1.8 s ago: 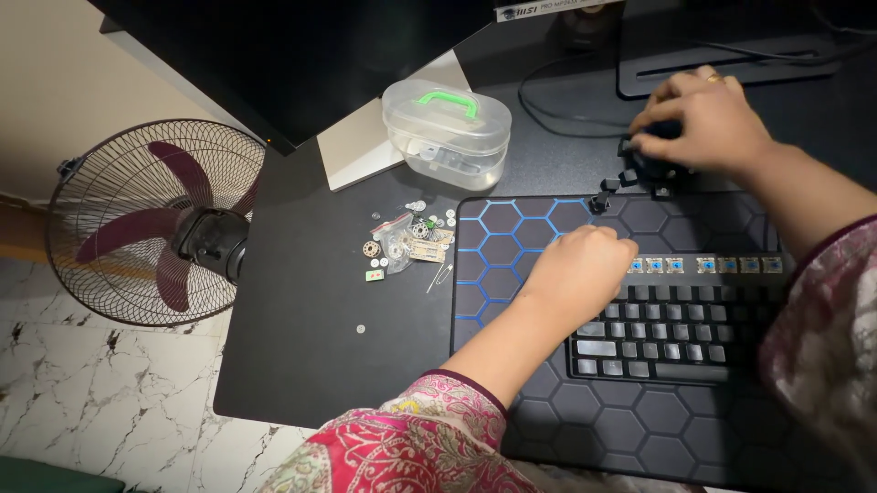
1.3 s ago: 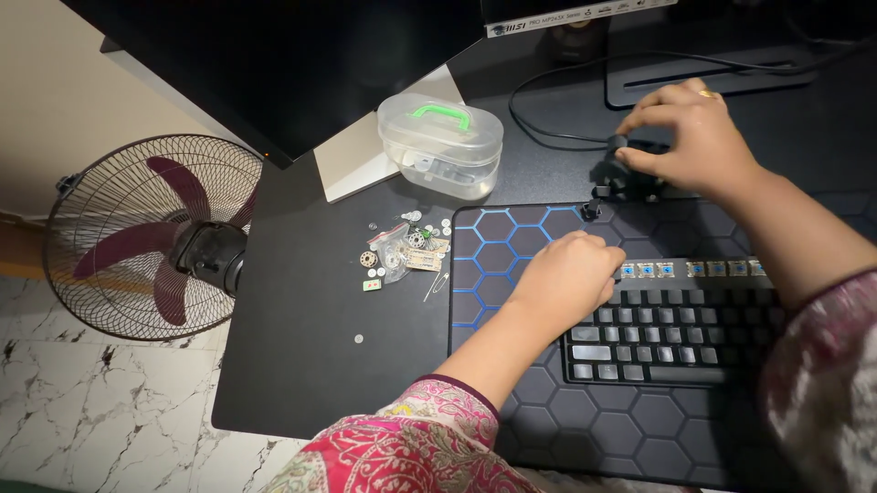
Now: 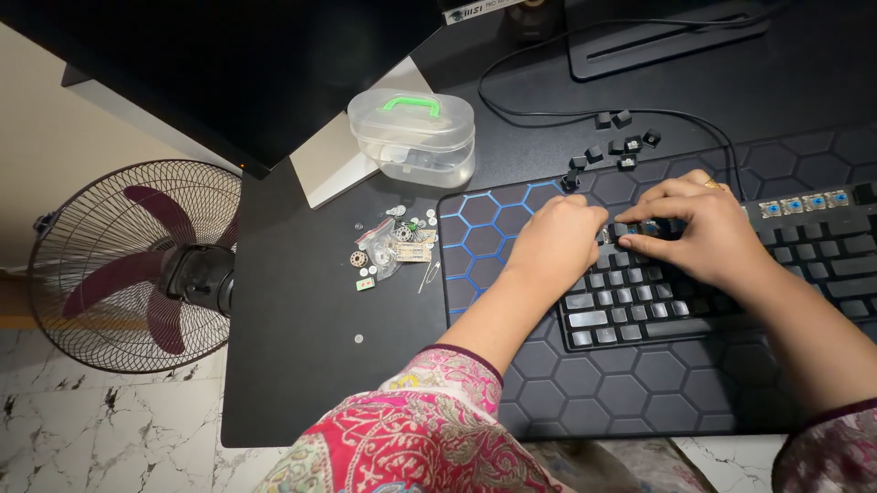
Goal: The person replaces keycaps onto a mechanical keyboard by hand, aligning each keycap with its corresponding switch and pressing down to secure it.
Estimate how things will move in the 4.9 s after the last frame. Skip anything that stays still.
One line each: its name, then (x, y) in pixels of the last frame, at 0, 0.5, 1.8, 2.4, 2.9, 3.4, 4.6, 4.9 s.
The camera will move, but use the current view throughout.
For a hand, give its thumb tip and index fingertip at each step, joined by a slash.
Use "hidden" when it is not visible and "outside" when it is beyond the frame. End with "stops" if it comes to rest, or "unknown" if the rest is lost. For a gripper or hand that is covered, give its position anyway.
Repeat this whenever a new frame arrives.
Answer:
black keycap: (603, 119) (603, 119) (596, 122) (635, 228) (630, 234) (632, 234) (633, 235) (621, 238)
left hand: (584, 242)/(593, 228) (580, 253)/(577, 229) (559, 238)/(541, 208) (570, 238)/(559, 213) (580, 246)/(570, 223) (578, 246)/(567, 226) (587, 243)/(582, 227) (604, 250)/(602, 229)
right hand: (627, 246)/(625, 219) (617, 247)/(613, 221) (605, 135)/(603, 109) (641, 241)/(638, 216) (627, 249)/(629, 228) (630, 249)/(630, 226) (633, 249)/(628, 225) (621, 252)/(623, 228)

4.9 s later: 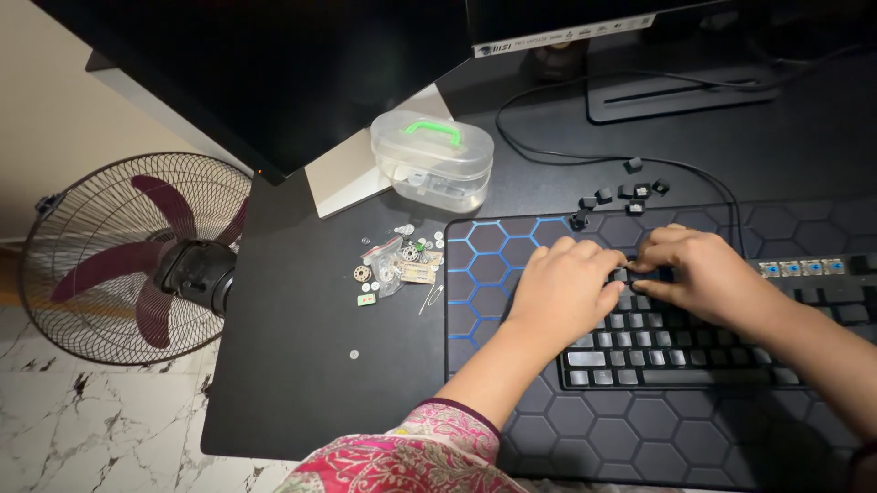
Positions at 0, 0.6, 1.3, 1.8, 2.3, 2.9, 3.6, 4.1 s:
black keycap: (633, 164) (636, 158) (845, 101) (676, 273) (670, 276) (669, 266) hidden hidden
black keycap: (603, 194) (603, 194) (603, 194) (603, 194) (603, 194) (603, 194) (651, 208) (701, 222)
left hand: (618, 286)/(617, 264) (637, 283)/(636, 262) (643, 285)/(646, 264) (639, 284)/(643, 263) (637, 282)/(646, 262) (638, 280)/(647, 258) (612, 193)/(611, 171) (690, 241)/(723, 187)
right hand: (633, 289)/(637, 265) (638, 171)/(637, 151) (803, 150)/(804, 108) (670, 286)/(669, 253) (668, 281)/(663, 259) (669, 282)/(668, 263) (676, 285)/(671, 255) (748, 253)/(743, 214)

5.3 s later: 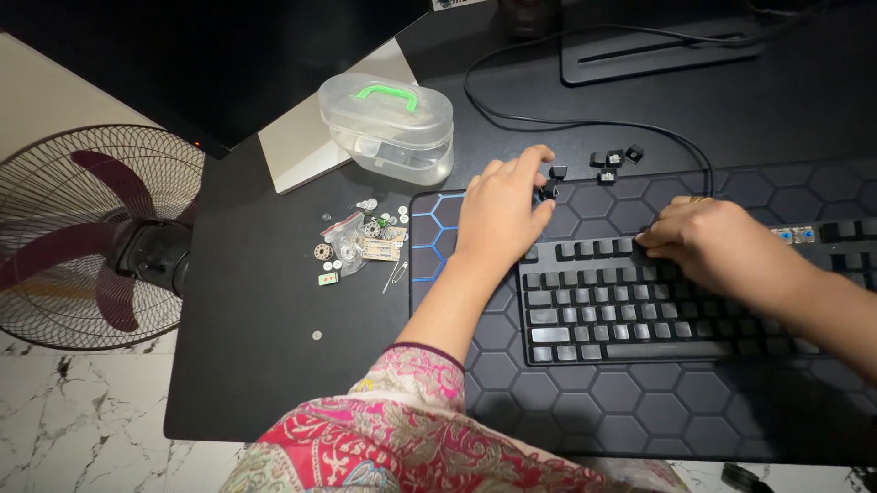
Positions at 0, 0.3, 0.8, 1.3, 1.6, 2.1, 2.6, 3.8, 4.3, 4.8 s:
black keycap: (558, 173) (551, 172) (574, 169) (575, 139) (627, 117) (704, 106) hidden (748, 106) (770, 100) (765, 104)
black keycap: (547, 192) (547, 184) (547, 173) (546, 134) (574, 148) (630, 153) (679, 76) hidden (680, 111) (689, 107)
left hand: (549, 207)/(547, 159) (551, 191)/(558, 161) (556, 183)/(558, 162) (556, 140)/(562, 123) (586, 109)/(607, 111) (665, 111)/(675, 104) (681, 94)/(711, 46) (671, 88)/(692, 90) (657, 95)/(683, 104) (661, 99)/(679, 104)
right hand: (646, 253)/(644, 241) (641, 256)/(637, 227) (580, 190)/(575, 149) (580, 158)/(578, 127) (643, 134)/(641, 98) (710, 122)/(716, 90) (667, 197)/(663, 174) (764, 121)/(752, 87) (802, 104)/(769, 80) (778, 107)/(772, 64)

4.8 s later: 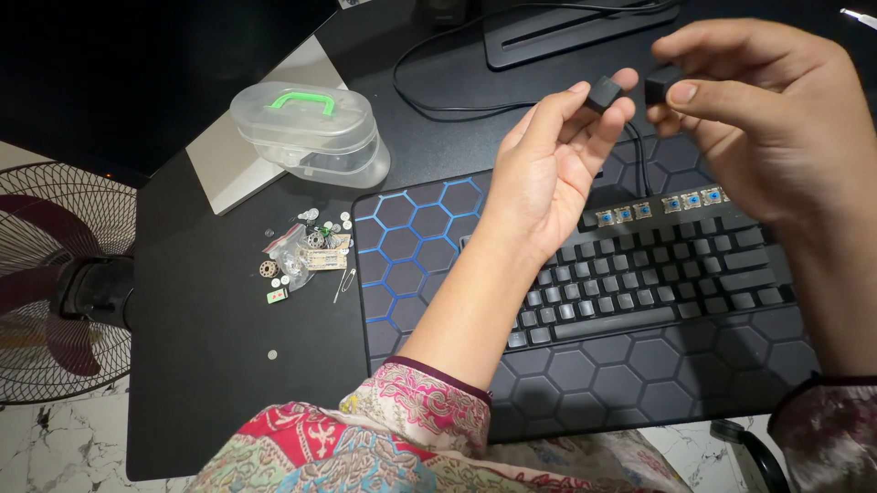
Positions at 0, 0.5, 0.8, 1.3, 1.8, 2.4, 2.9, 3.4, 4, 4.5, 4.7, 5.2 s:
black keycap: (662, 86) (670, 80) (671, 81) (570, 190) stops
black keycap: (603, 93) (611, 98) (613, 101) (487, 194) (502, 205) (502, 205) hidden hidden hidden hidden hidden hidden
black keycap: hidden hidden hidden (524, 144) (514, 151) (551, 132) (635, 115) (627, 183) (601, 221) (605, 223) (612, 220) (598, 213)
black keycap: hidden hidden hidden (536, 163) (536, 163) (536, 163) (536, 163) (536, 163) (536, 163) (536, 163) (536, 163) (562, 129)
left hand: (575, 88)/(594, 91) (584, 95)/(608, 71) (605, 121)/(618, 80) (496, 210)/(499, 187) (499, 169)/(520, 146) (542, 145)/(552, 119) (610, 119)/(629, 89) (574, 154)/(589, 143) (507, 194)/(517, 179) (530, 175)/(535, 161) (526, 165)/(531, 150) (548, 176)/(551, 146)
right hand: (681, 86)/(670, 45) (669, 103)/(669, 52) (670, 106)/(674, 51) (578, 206)/(564, 183) (537, 181)/(529, 151) (556, 144)/(558, 109) (628, 138)/(641, 98) (640, 198)/(646, 154) (614, 229)/(609, 203) (613, 230)/(611, 207) (618, 232)/(620, 204) (610, 242)/(601, 208)

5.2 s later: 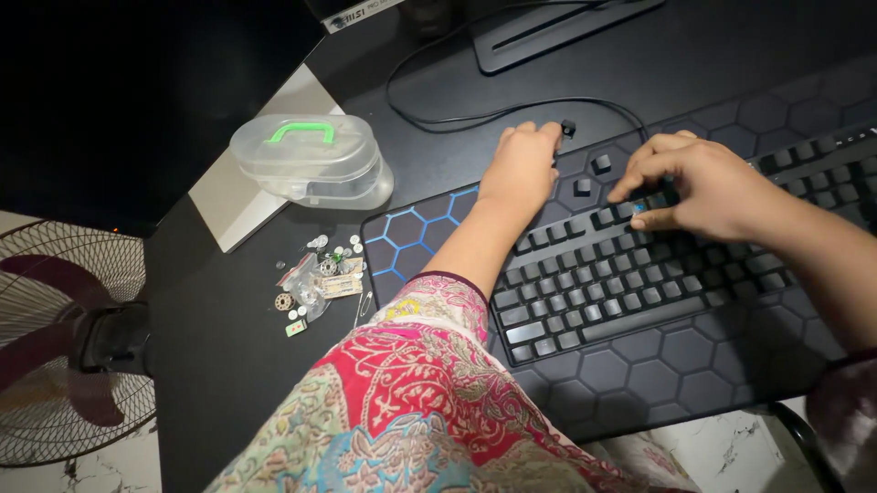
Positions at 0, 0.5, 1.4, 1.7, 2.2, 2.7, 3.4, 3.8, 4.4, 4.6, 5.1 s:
black keycap: (570, 125) (606, 73) (542, 123) (537, 183) hidden hidden hidden hidden hidden hidden hidden
black keycap: hidden hidden (631, 75) (666, 58) (714, 54) (701, 116) (687, 110) (651, 184) (636, 188) (636, 186) (630, 193)
black keycap: (567, 129) (567, 129) (567, 129) (567, 129) (563, 126) (622, 107) (634, 89) (567, 198) (564, 208) (565, 201) (587, 179)
left hand: (555, 172)/(555, 142) (588, 87)/(601, 57) (554, 140)/(543, 108) (533, 194)/(539, 170) (560, 143)/(571, 109) (614, 115)/(614, 98) (648, 113)/(628, 55) (586, 210)/(576, 173) (588, 219)/(578, 188) (587, 215)/(579, 179) (598, 196)/(590, 157)
right hand: (626, 231)/(613, 198) (576, 141)/(582, 107) (637, 87)/(628, 51) (672, 78)/(667, 32) (720, 58)/(715, 29) (701, 128)/(696, 96) (697, 128)/(697, 85) (666, 193)/(652, 167) (647, 197)/(639, 177) (646, 198)/(642, 179) (668, 177)/(658, 140)

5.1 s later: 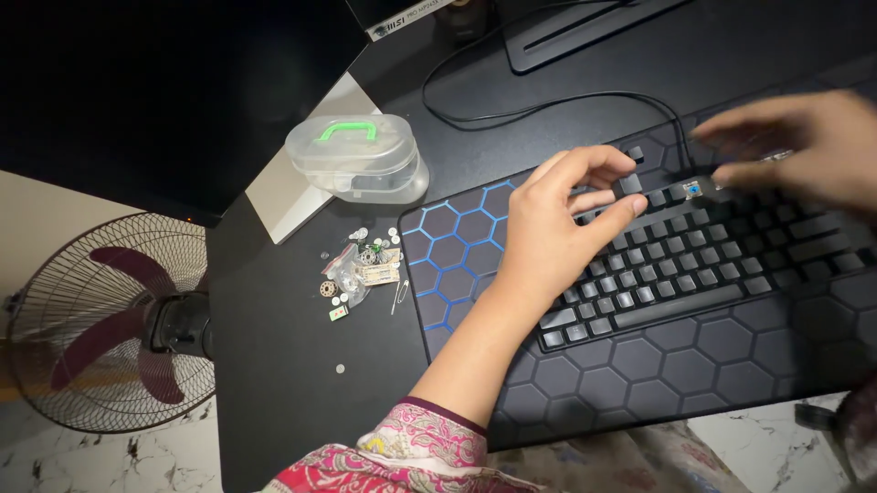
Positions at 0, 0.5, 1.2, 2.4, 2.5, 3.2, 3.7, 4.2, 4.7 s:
black keycap: (612, 184) (612, 184) (612, 184) (612, 184) (612, 184) (617, 173) (704, 178) (704, 196) (708, 191)
black keycap: (629, 185) (715, 156) (707, 188) (696, 192) (696, 192) (690, 197) stops
left hand: (640, 201)/(631, 162) (717, 175)/(689, 105) (646, 200)/(628, 119) (530, 208)/(512, 157) (530, 209)/(517, 163) (508, 205)/(504, 188) (539, 201)/(538, 168) (552, 207)/(550, 175) (542, 202)/(549, 181)
right hand: (715, 178)/(703, 140) (737, 170)/(726, 135) (713, 205)/(699, 179) (711, 202)/(707, 187) (708, 203)/(704, 188) (636, 184)/(632, 153) (737, 190)/(715, 170) (707, 213)/(701, 196) (719, 205)/(699, 185)

